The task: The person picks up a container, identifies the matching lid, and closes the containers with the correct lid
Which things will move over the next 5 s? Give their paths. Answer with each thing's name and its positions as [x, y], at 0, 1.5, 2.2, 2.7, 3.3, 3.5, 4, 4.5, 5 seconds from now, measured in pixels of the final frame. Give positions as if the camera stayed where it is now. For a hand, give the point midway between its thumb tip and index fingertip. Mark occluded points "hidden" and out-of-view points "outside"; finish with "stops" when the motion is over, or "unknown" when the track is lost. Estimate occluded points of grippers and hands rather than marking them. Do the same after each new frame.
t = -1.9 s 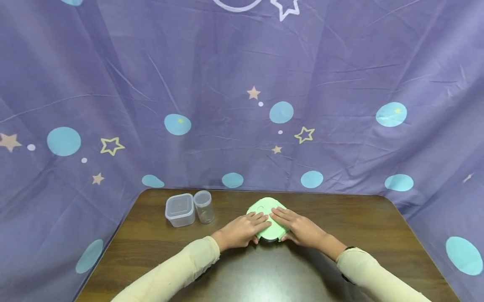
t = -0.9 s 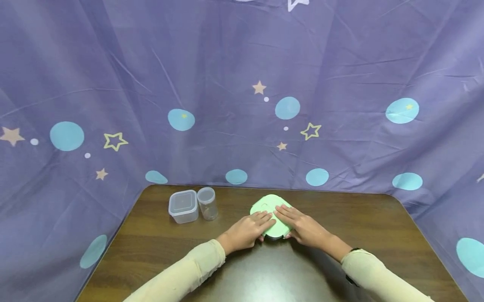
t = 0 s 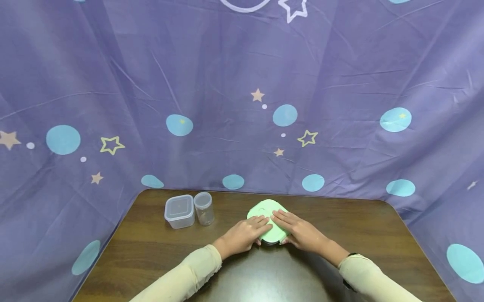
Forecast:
left hand: [262, 233] [260, 233] [260, 231] [265, 236] [263, 228] [263, 227] [262, 225] [258, 225] [252, 226]

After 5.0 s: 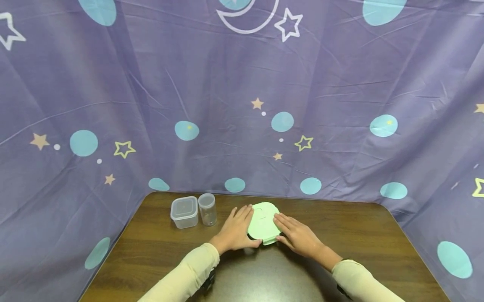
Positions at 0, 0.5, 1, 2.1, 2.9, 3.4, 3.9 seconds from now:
food container with light green lid: [264, 223] [258, 222] [251, 218] [247, 215] stops
left hand: [252, 225] [245, 223] [238, 219] [234, 218] [234, 217] [235, 216] [240, 201]
right hand: [270, 229] [263, 228] [255, 224] [249, 223] [249, 222] [249, 223] [250, 209]

